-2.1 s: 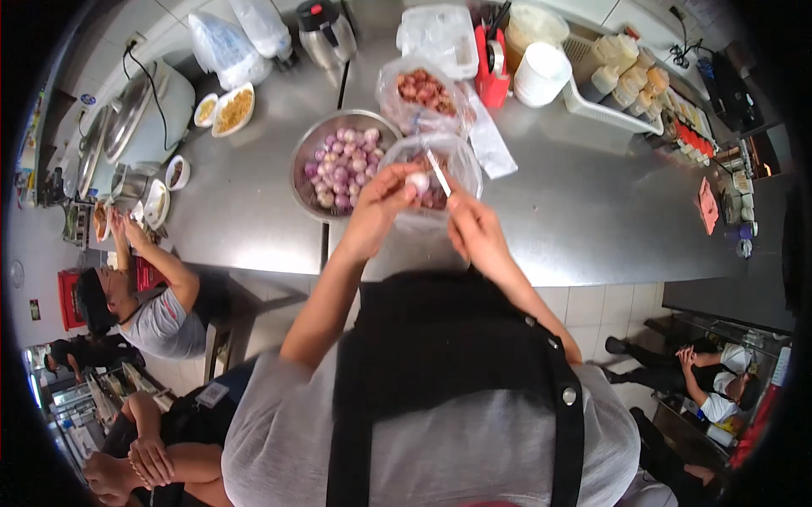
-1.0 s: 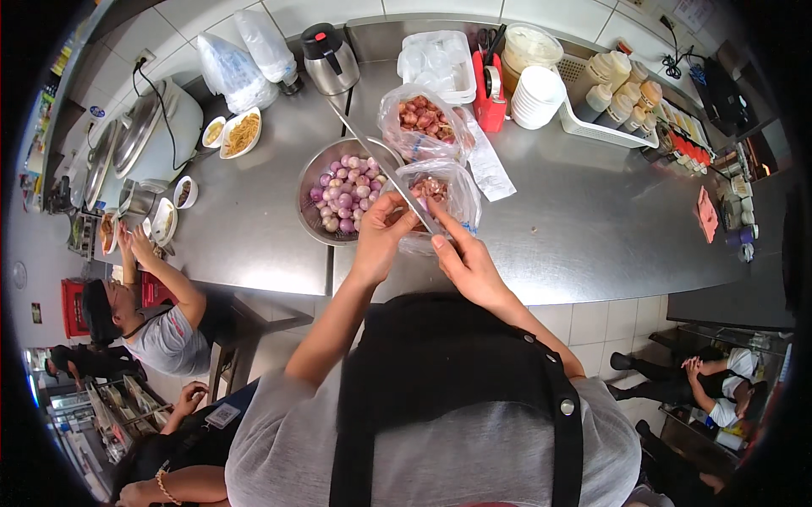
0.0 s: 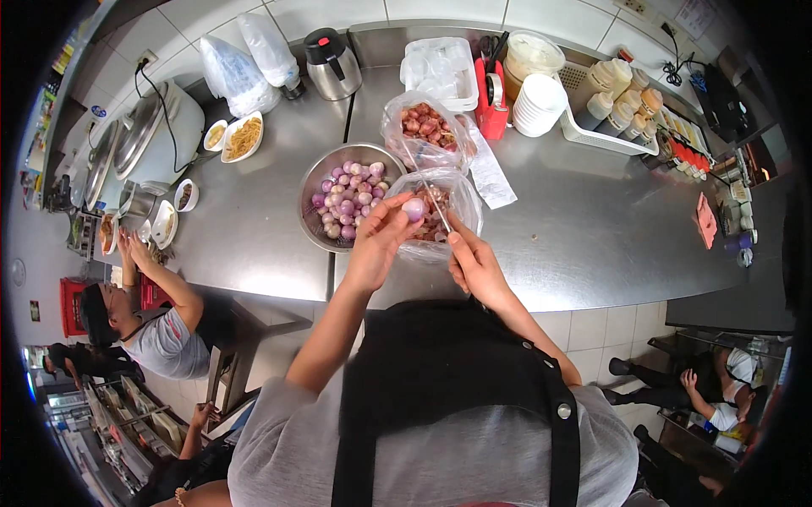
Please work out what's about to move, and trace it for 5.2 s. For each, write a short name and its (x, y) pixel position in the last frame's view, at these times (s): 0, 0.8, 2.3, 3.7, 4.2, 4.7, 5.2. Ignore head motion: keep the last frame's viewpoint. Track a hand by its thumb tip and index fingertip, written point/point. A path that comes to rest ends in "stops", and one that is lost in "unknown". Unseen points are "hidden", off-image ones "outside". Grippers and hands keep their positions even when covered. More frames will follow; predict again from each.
long kitchen knife with black handle: (428, 189) (432, 175) (462, 163) (395, 185) (404, 175) (430, 178) (426, 174)
left hand: (403, 210)/(409, 193) (407, 215)/(412, 200) (421, 132)/(422, 125) (419, 213)/(424, 191) (425, 217)/(424, 200) (432, 222)/(429, 201) (430, 218)/(432, 194)
right hand: (453, 231)/(447, 213) (455, 228)/(446, 210) (482, 221)/(471, 210) (441, 249)/(442, 205) (441, 246)/(440, 212) (455, 231)/(442, 206) (455, 231)/(440, 209)

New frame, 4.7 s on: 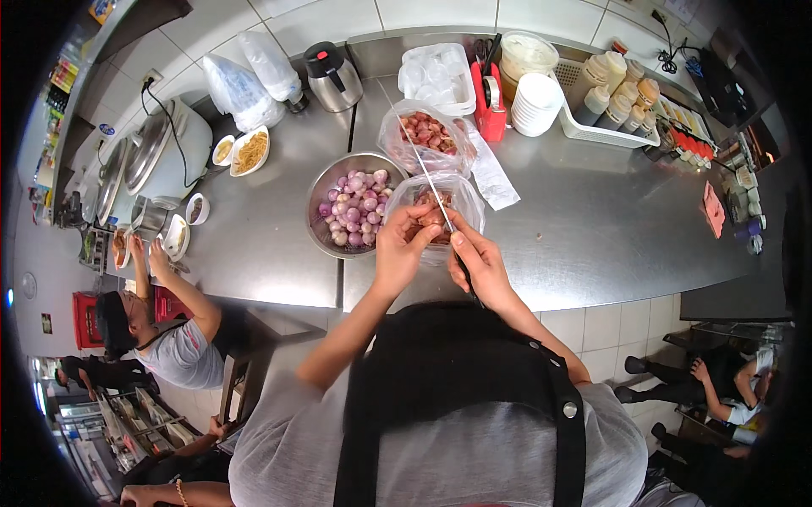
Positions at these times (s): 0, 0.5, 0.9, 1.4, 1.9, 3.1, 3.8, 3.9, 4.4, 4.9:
long kitchen knife with black handle: (430, 183) (426, 179) (425, 179) (442, 175) (432, 179) (399, 186) (425, 181) (425, 183) (404, 184) (448, 174)
left hand: (435, 224)/(431, 204) (432, 221)/(434, 197) (433, 223)/(433, 197) (422, 221)/(427, 198) (426, 224)/(419, 211) (430, 217)/(429, 200) stops
right hand: (457, 232)/(444, 209) (456, 232)/(442, 211) (455, 231)/(440, 213) (467, 223)/(454, 209) (460, 228)/(446, 220) (444, 240)/(446, 200) (457, 227)/(444, 231) (456, 229)/(447, 225) (444, 240)/(445, 205) (470, 218)/(458, 205)

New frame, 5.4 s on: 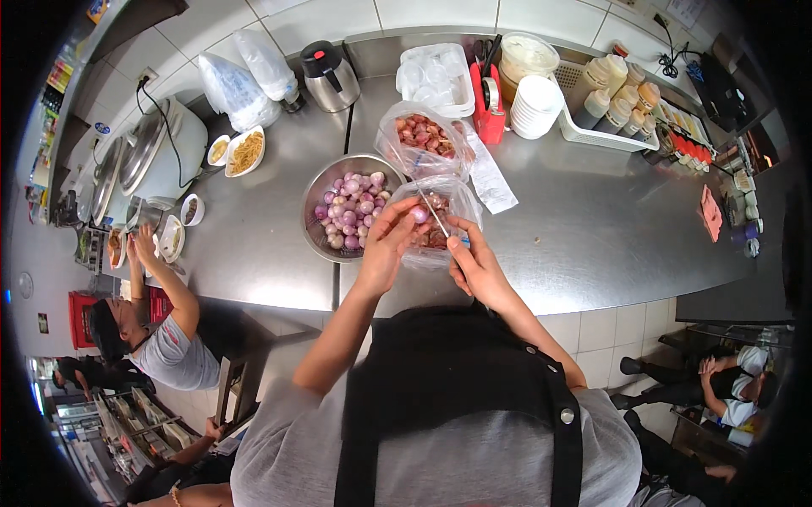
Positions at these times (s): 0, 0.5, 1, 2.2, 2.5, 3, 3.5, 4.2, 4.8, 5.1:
long kitchen knife with black handle: (424, 195) (432, 194) (406, 193) (435, 191) (416, 195) (410, 191) (414, 189) (399, 196) (438, 186) (416, 195)
right hand: (451, 236)/(449, 214) (450, 229)/(443, 206) (444, 241)/(442, 213) (459, 229)/(443, 215) (450, 236)/(443, 209) (440, 241)/(433, 210) (440, 235)/(434, 208) (438, 243)/(439, 210) (460, 226)/(448, 210) (447, 239)/(440, 216)

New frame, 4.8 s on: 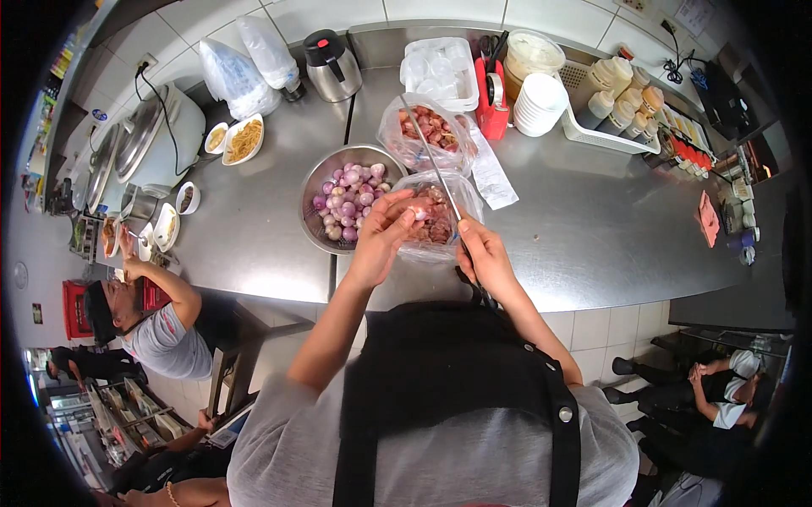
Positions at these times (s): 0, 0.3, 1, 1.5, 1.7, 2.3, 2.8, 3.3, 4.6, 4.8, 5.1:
long kitchen knife with black handle: (440, 179) (418, 187) (441, 173) (403, 185) (396, 188) (394, 187) (428, 182) (415, 193) (402, 186) (411, 189) (447, 173)
left hand: (409, 208)/(416, 193) (412, 210)/(414, 195) (414, 206)/(425, 194) (418, 211)/(421, 196) (419, 212)/(420, 199) (418, 213)/(420, 200) (412, 208)/(424, 194) (414, 215)/(417, 200) (421, 219)/(415, 205) (420, 220)/(415, 206) (406, 209)/(411, 195)
right hand: (462, 220)/(449, 203) (448, 233)/(441, 209) (462, 220)/(449, 204) (441, 239)/(440, 213) (436, 244)/(437, 207) (439, 246)/(442, 206) (455, 228)/(436, 219) (445, 236)/(443, 211) (438, 243)/(437, 206) (440, 241)/(433, 212) (468, 220)/(444, 218)

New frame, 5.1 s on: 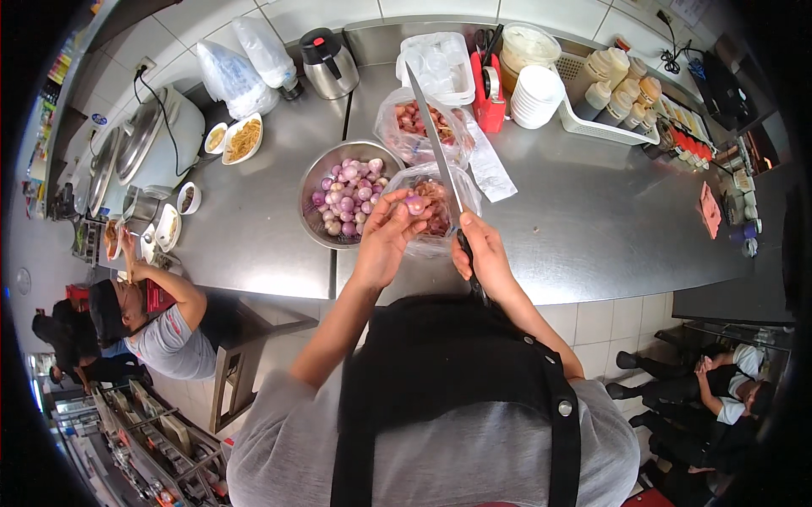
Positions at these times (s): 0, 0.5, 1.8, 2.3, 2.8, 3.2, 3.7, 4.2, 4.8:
long kitchen knife with black handle: (443, 166) (392, 187) (419, 183) (421, 187) (445, 165) (418, 186) (422, 186) (412, 189) (394, 190)
left hand: (403, 203)/(408, 188) (416, 213)/(412, 196) (412, 210)/(412, 194) (424, 215)/(424, 202) (412, 209)/(426, 197) (414, 209)/(419, 190) (416, 214)/(419, 195) (415, 212)/(421, 191) (416, 216)/(424, 200)
right hand: (465, 212)/(442, 211) (432, 238)/(434, 199) (447, 227)/(442, 200) (447, 233)/(438, 220) (464, 212)/(451, 201) (446, 232)/(437, 202) (445, 232)/(438, 204) (444, 235)/(445, 199) (434, 241)/(433, 206)

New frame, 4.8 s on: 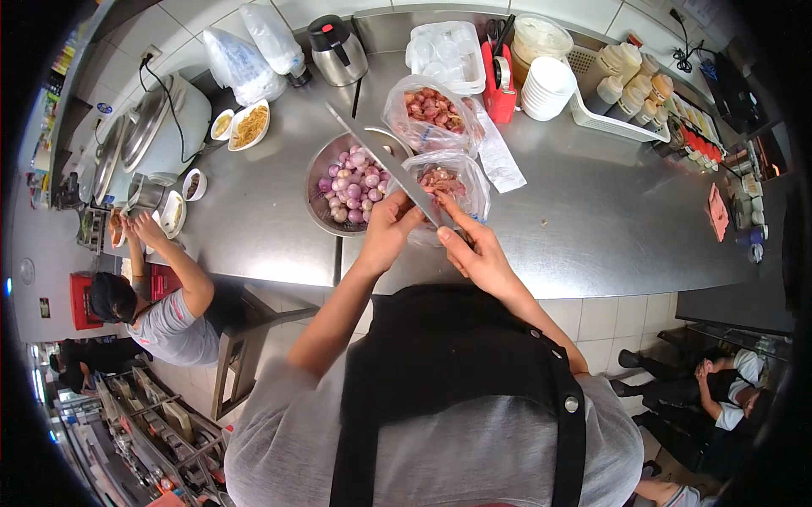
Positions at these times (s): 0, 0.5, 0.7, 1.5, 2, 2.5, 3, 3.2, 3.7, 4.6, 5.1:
long kitchen knife with black handle: (402, 177) (438, 170) (436, 171) (465, 164) (520, 172) (516, 176) (508, 170) (501, 171) (472, 174) (402, 185) (417, 172)
small reddish-purple shallot: (422, 203) (430, 204) (426, 211) (381, 126) hidden hidden hidden hidden hidden hidden hidden
small brown-skinned shallot: hidden hidden hidden hidden hidden hidden (410, 166) (391, 198) (417, 194) (416, 202) (426, 206)
left hand: (424, 205)/(432, 188) (429, 206)/(433, 192) (424, 210)/(431, 196) (387, 125)/(372, 112) (418, 123)/(418, 103) (421, 113)/(428, 96) (410, 163)/(411, 148) (381, 191)/(386, 179) (408, 194)/(414, 174) (417, 206)/(417, 186) (425, 204)/(420, 188)
right hand: (441, 231)/(442, 195) (465, 203)/(445, 212) (462, 201)/(452, 221) (488, 201)/(482, 241) (537, 216)/(506, 210) (532, 223)/(504, 219) (522, 215)/(497, 223) (517, 206)/(494, 224) (480, 229)/(479, 194) (446, 244)/(439, 201) (451, 226)/(439, 194)

